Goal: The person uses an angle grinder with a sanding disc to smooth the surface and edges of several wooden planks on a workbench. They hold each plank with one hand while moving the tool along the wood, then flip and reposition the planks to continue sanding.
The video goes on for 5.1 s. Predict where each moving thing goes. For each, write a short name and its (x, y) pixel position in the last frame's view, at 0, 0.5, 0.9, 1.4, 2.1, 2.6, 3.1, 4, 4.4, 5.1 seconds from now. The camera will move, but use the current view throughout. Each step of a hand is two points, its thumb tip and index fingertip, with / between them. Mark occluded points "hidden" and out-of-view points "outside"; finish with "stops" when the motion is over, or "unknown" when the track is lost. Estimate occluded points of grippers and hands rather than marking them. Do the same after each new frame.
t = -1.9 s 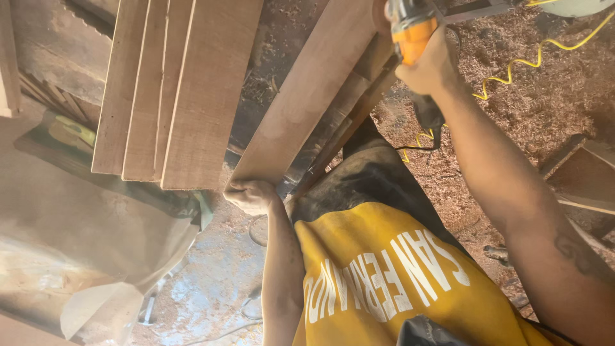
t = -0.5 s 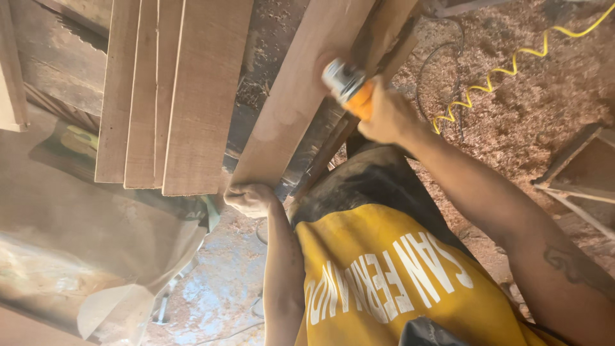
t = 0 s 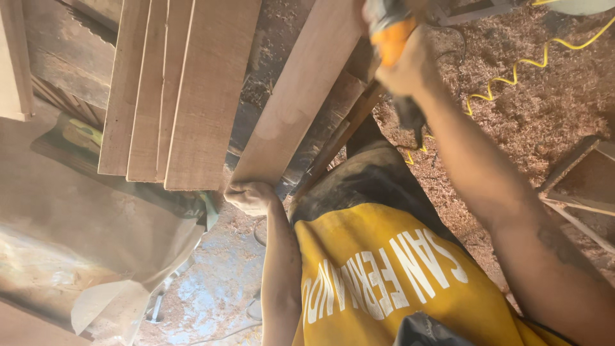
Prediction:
orange angle grinder with sanding disc: (395, 46) (402, 42) (398, 37) (406, 39) outside (396, 36) (367, 88) (421, 24) (397, 41) (346, 80)
narrow wooden plank: (301, 85) (310, 87) (309, 82) (307, 87) (316, 87) (316, 92) (315, 93) (318, 87) stops
left hand: (229, 185)/(230, 188) (232, 184)/(234, 187) (229, 185)/(230, 189) (231, 185)/(230, 189) (242, 184)/(234, 193) (243, 184)/(236, 192) (241, 185)/(236, 194) (241, 181)/(235, 190) (245, 180)/(240, 187) (246, 178)/(250, 175)
right hand: (386, 61)/(407, 20) (390, 66)/(416, 22) (389, 62)/(415, 23) (397, 60)/(425, 22) (401, 20)/outside (391, 63)/(408, 15) (376, 108)/(380, 69) (411, 47)/outside (398, 65)/(412, 19) (350, 103)/(360, 63)

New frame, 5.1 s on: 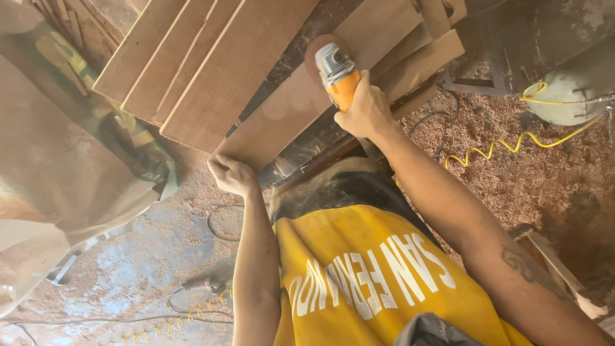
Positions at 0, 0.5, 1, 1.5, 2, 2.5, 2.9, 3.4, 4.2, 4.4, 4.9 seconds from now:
orange angle grinder with sanding disc: (344, 89) (327, 133) (334, 127) (386, 90) (396, 59) (412, 18) (331, 109) (350, 97) (469, 58) (468, 64) (479, 58)
narrow wooden plank: (312, 88) (325, 76) (318, 74) (317, 74) (307, 84) (300, 77) (306, 74) (302, 76) (299, 79) (298, 96) (297, 108)
left hand: (216, 155)/(220, 154) (219, 138)/(231, 136) (215, 134)/(223, 135) (213, 141)/(222, 142) (200, 164)/(210, 164) (212, 164)/(219, 164) (215, 159)/(227, 152) (219, 158)/(227, 159) (291, 144)/(270, 140) (334, 102)/(283, 75) (320, 122)/(274, 91)
right hand: (341, 112)/(360, 79) (328, 151)/(341, 121) (331, 147)/(350, 117) (377, 108)/(402, 80) (386, 83)/(417, 51) (399, 45)/(428, 10) (330, 126)/(340, 96) (347, 116)/(360, 82) (450, 72)/(458, 59) (445, 80)/(456, 63) (452, 78)/(468, 50)

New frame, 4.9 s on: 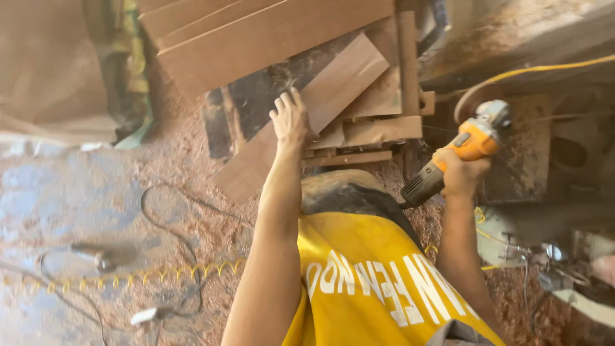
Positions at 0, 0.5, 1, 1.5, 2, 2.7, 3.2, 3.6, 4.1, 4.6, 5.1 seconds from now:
orange angle grinder with sanding disc: (470, 145) (453, 136) (449, 135) (423, 118) (377, 108) (363, 112) (431, 79) (379, 98) (386, 101) (434, 98) (356, 108)
narrow wooden plank: (304, 115) (243, 95) (303, 125) (325, 103) (320, 103) (325, 98) (327, 97) (328, 97) (330, 97) (333, 97) (339, 93)
left hand: (317, 138)/(292, 90) (262, 94)/(193, 84) (281, 122)/(287, 150) (295, 133)/(266, 104) (297, 139)/(280, 109) (292, 140)/(277, 108) (287, 138)/(275, 109) (285, 139)/(272, 110) (284, 140)/(272, 111) (284, 141)/(273, 112) (270, 128)/(264, 110)
right hand: (444, 151)/(464, 136) (428, 144)/(458, 118) (426, 141)/(443, 123) (403, 135)/(414, 115) (370, 121)/(387, 97) (359, 125)/(379, 101) (412, 90)/(448, 71) (370, 120)/(399, 90) (375, 122)/(405, 95) (416, 111)/(448, 95) (346, 123)/(372, 100)

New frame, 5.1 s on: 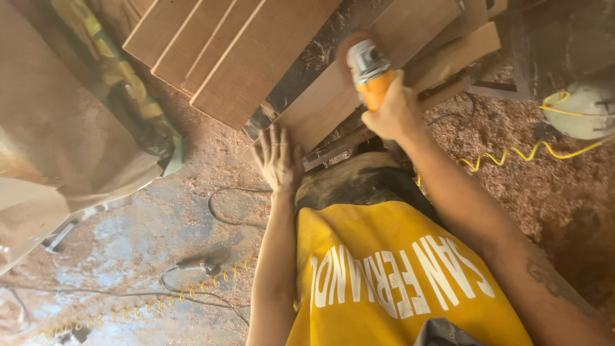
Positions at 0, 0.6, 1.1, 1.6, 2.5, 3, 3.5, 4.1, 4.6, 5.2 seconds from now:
orange angle grinder with sanding disc: (377, 90) (445, 67) (403, 94) (464, 46) (430, 35) (450, 23) (359, 90) (308, 135) (402, 114) (506, 100)
narrow wooden plank: (351, 75) (352, 79) (346, 71) (344, 71) (345, 63) (355, 60) (331, 75) (358, 57) (339, 97) (354, 85)
left hand: (296, 142)/(282, 126) (306, 151)/(278, 127) (305, 153)/(275, 128) (301, 153)/(274, 129) (296, 150)/(269, 129) (298, 151)/(271, 129) (271, 152)/(238, 142) (207, 182)/(224, 160) (254, 125)/(246, 118) (257, 151)/(251, 150)
right hand: (371, 112)/(392, 74) (430, 84)/(466, 42) (399, 116)/(428, 75) (444, 67)/(482, 32) (418, 52)/(457, 13) (441, 39)/outside (357, 110)/(371, 76) (317, 152)/(317, 122) (397, 131)/(415, 102) (481, 108)/(513, 89)

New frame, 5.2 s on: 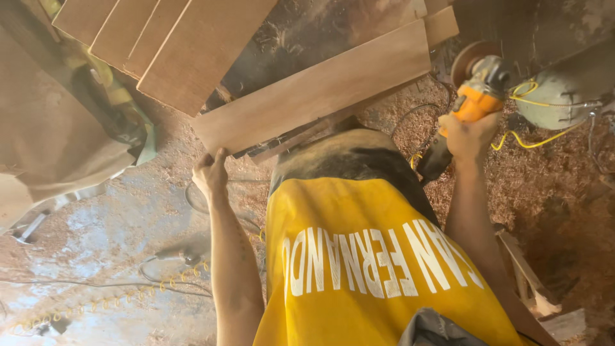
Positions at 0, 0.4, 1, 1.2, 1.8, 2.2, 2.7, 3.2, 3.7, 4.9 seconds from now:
orange angle grinder with sanding disc: (471, 108) (447, 118) (347, 104) (310, 119) (425, 8) (368, 44) (363, 72) (420, 53) (356, 75) (276, 146)
narrow wooden plank: (315, 89) (305, 95) (282, 71) (284, 66) (295, 46) (293, 42) (303, 46) (291, 56) (289, 70) (309, 42)
left hand: (224, 153)/(218, 152) (242, 183)/(242, 184) (245, 153)/(214, 140) (259, 154)/(215, 117) (258, 158)/(221, 121) (257, 155)/(220, 120) (255, 140)/(214, 130) (247, 144)/(218, 146) (224, 137)/(214, 137) (253, 124)/(238, 119)
right hand: (446, 115)/(479, 96) (423, 126)/(452, 102) (344, 124)/(358, 91) (320, 138)/(324, 106) (410, 28)/outside (365, 71)/(386, 28) (357, 98)/(370, 68) (391, 85)/(400, 47) (345, 106)/(361, 61) (288, 165)/(275, 125)

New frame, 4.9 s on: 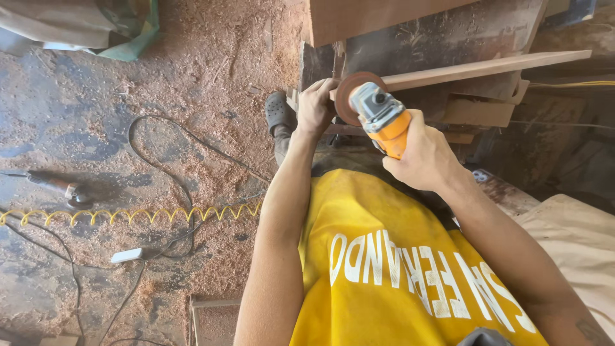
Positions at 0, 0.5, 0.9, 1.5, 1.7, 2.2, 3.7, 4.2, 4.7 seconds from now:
orange angle grinder with sanding disc: (389, 132) (469, 132) (549, 117) (521, 117) (493, 115) (432, 115) (537, 127) (539, 145) (507, 168)
narrow wooden plank: (452, 73) (435, 83) (440, 84) (445, 84) (447, 79) (453, 74) (440, 92) (438, 83) (427, 98)
left hand: (344, 99)/(340, 84) (327, 96)/(334, 84) (328, 94)/(338, 86) (330, 93)/(339, 88) (329, 93)/(338, 87) (335, 94)/(339, 86) (328, 100)/(335, 94) (323, 119)/(323, 112) (286, 137)/(281, 112)
right hand: (388, 154)/(405, 114) (455, 150)/(486, 125) (526, 125)/(547, 109) (500, 126)/(533, 111) (472, 127)/(508, 108) (415, 134)/(448, 107) (513, 136)/(547, 122) (522, 141)/(542, 138) (491, 164)/(509, 160)

